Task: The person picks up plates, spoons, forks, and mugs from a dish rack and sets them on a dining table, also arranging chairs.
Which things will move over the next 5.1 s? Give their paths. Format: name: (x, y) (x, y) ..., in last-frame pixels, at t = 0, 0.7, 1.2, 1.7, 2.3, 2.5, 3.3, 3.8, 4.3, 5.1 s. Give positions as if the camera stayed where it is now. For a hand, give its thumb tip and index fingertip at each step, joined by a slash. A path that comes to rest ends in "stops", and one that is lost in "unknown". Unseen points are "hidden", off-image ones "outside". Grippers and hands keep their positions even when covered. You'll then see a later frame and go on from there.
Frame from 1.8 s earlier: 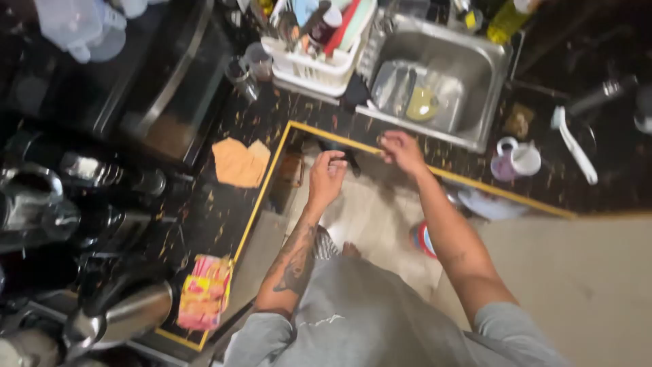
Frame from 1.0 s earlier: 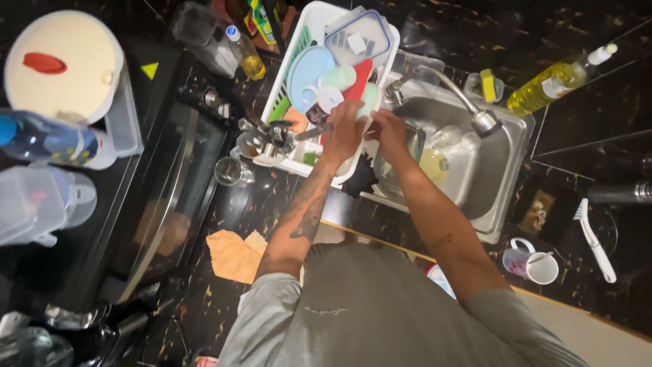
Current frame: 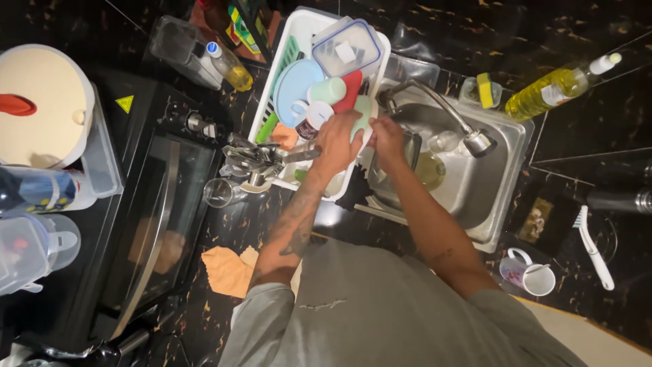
pink plate: hidden hidden (377, 126) (416, 116) (278, 169) (285, 201) (284, 307) (296, 278) (302, 257) (313, 234)
red cutting board: (348, 92) (348, 95) (342, 94) (339, 118) stops
left hand: (360, 132)/(359, 116) (361, 138)/(359, 118) (348, 126)/(351, 114) (397, 186)/(395, 133) (265, 201)/(246, 190) (264, 231)/(249, 220) (279, 338)/(268, 329) (281, 305)/(273, 293) (288, 284)/(279, 271) (299, 258)/(288, 246)
right hand: (372, 121)/(370, 124) (369, 120)/(368, 128) (405, 114)/(398, 112) (425, 147)/(427, 148) (369, 148)/(366, 151) (344, 172)/(327, 176) (358, 99)/(356, 93) (357, 102)/(356, 101) (364, 99)/(362, 97) (383, 94)/(380, 88)

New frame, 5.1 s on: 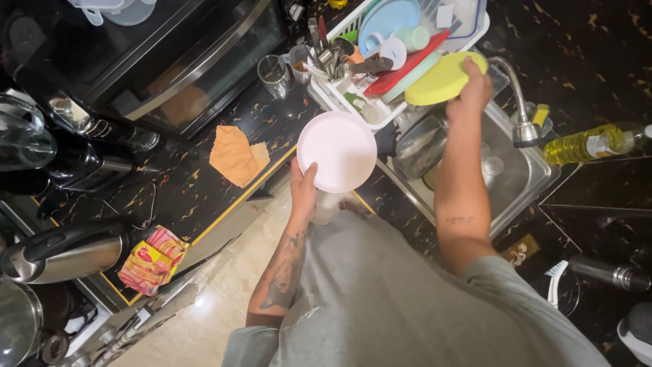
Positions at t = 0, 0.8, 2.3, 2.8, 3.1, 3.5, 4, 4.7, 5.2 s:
pink plate: (337, 152) (322, 184) hidden hidden hidden hidden hidden hidden hidden
yellow plate: (444, 80) (339, 148) (324, 151) (327, 149) (326, 148) (328, 151) (319, 178) hidden hidden
light grey plate: hidden hidden (434, 87) (445, 79) (469, 78) (480, 65) (348, 150) (327, 156) (318, 163)
left hand: (314, 165)/(308, 152) (295, 157)/(315, 146) (288, 160)/(296, 147) (295, 156)/(300, 145) (295, 156)/(299, 145) (298, 158)/(302, 146) (299, 160)/(316, 150) (306, 167)/(301, 153) (296, 176)/(293, 164)
right hand: (468, 59)/(467, 55) (339, 195)/(349, 186) (450, 58)/(451, 61) (448, 67)/(464, 56) (478, 60)/(490, 57) (477, 59)/(491, 60) (349, 186)/(350, 183) (330, 186)/(340, 170) (335, 56)/(342, 46)

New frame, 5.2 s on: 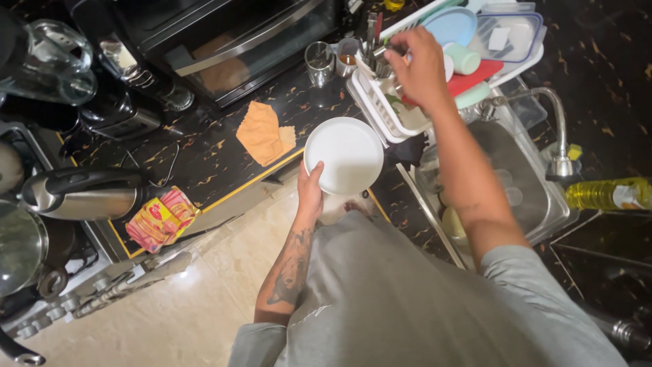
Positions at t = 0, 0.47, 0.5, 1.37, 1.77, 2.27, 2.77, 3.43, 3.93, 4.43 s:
light grey plate: (343, 156) (335, 161) (335, 161) (342, 153) (340, 147) (346, 143) (344, 150) (342, 148) (355, 146) (353, 150)
metal fork: hidden hidden hidden hidden hidden hidden hidden hidden (369, 148) (346, 165)
left hand: (320, 164)/(318, 151) (313, 170)/(309, 159) (313, 170)/(309, 159) (320, 159)/(316, 147) (315, 155)/(315, 147) (338, 163)/(323, 144) (337, 173)/(320, 151) (330, 164)/(318, 147) (336, 158)/(337, 148) (350, 170)/(336, 152)
right hand: (388, 52)/(397, 44) (362, 52)/(356, 43) (363, 52)/(358, 45) unknown

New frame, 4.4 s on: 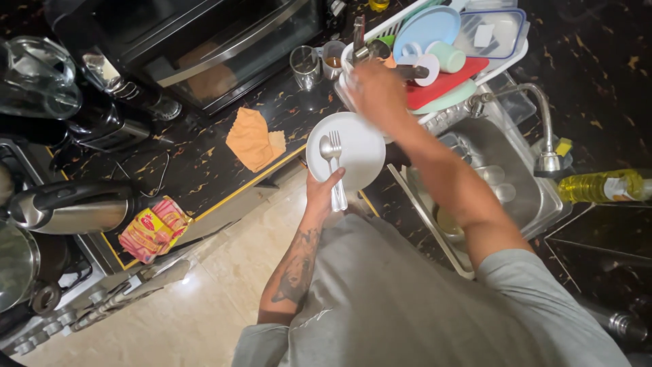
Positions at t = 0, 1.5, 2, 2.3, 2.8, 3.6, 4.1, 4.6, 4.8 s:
light grey plate: (345, 151) (338, 148) (337, 150) (342, 148) (329, 148) (330, 149) (335, 147) (338, 155) (336, 160)
metal spoon: (329, 165) (323, 162) (323, 165) (327, 161) (315, 163) (315, 163) (320, 164) (321, 173) (320, 177)
metal fork: (338, 166) (330, 162) (330, 164) (335, 161) (322, 162) (323, 163) (328, 164) (331, 173) (330, 177)
metal fork: hidden hidden hidden hidden hidden (385, 51) (327, 161) (329, 176) (328, 180)
left hand: (342, 172)/(328, 153) (335, 167)/(322, 151) (334, 167)/(321, 154) (338, 165)/(324, 149) (326, 166)/(313, 150) (327, 168)/(315, 152) (332, 166)/(322, 152) (336, 175)/(322, 161) (336, 179)/(321, 164)
right hand: (345, 88)/(353, 76) (428, 8)/outside (400, 10)/(409, 5) (397, 27)/(411, 12) (372, 49)/(376, 28) (403, 32)/(403, 28) (325, 127)/(329, 127) (345, 92)/(357, 79) (354, 65)/(358, 54)

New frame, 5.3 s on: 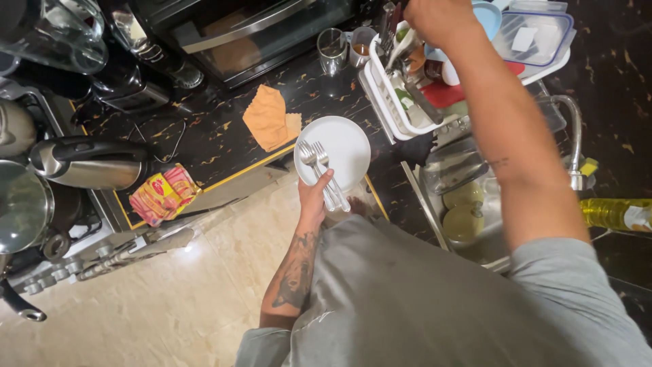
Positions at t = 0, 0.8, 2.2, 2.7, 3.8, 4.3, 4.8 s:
light grey plate: (332, 154) (323, 151) (317, 145) (321, 152) (330, 141) (319, 145) (326, 143)
metal spoon: (316, 170) (306, 168) hidden hidden (313, 157) (304, 160) (309, 159)
metal fork: (326, 170) (316, 169) hidden hidden (323, 158) (314, 162) (320, 161)
white rice paddle: (401, 48) (413, 32) (306, 127) (306, 113) hidden hidden hidden
left hand: (330, 172)/(318, 158) (322, 173)/(309, 154) (310, 169)/(305, 157) (323, 170)/(310, 158) (327, 159)/(318, 148) (317, 163)/(309, 153) (323, 161)/(313, 152)
right hand: (417, 20)/(419, 21) (437, 25)/(421, 16) (307, 160)/(312, 143) (315, 140)/(314, 98) (405, 36)/(400, 24) (405, 82)/(407, 73) (428, 76)/(432, 60)

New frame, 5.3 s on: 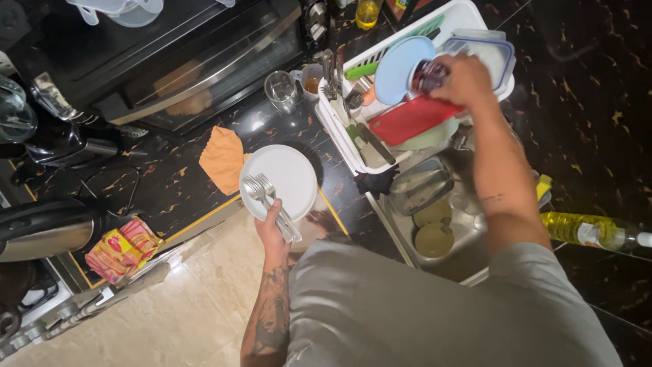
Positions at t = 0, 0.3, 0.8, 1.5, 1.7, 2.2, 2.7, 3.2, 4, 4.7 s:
light grey plate: (278, 183) (285, 181) (276, 187) (238, 223) (236, 225) (258, 212) (253, 206) (231, 232) outside outside
metal spoon: (263, 200) (268, 198) (261, 206) (223, 243) (221, 245) (244, 230) (248, 230) hidden hidden hidden
metal fork: (274, 201) (279, 198) (272, 205) (234, 242) (233, 243) (252, 228) (257, 227) hidden hidden hidden
metal fork: (272, 205) (277, 202) (269, 210) (231, 246) (230, 247) (249, 232) (254, 231) hidden hidden hidden
metal spoon: hidden hidden hidden hidden (373, 144) (302, 206) (254, 217) (238, 255) hidden hidden
dark printed mug with white base: (432, 77) (449, 61) (401, 95) (395, 107) (395, 107) (395, 107) (395, 107) (395, 107) hidden hidden
left hand: (277, 203)/(269, 192) (281, 200)/(273, 189) (274, 207)/(265, 196) (238, 245)/(226, 232) (237, 246)/(226, 233) (255, 233)/(243, 219) (264, 230)/(242, 217) (242, 257)/(230, 245) outside outside
right hand: (435, 97)/(435, 64) (445, 84)/(456, 46) (406, 111)/(397, 84) (376, 161)/(380, 157) (396, 145)/(400, 142) (296, 166)/(296, 162) (248, 210)/(254, 197) (227, 266)/(223, 246) outside outside

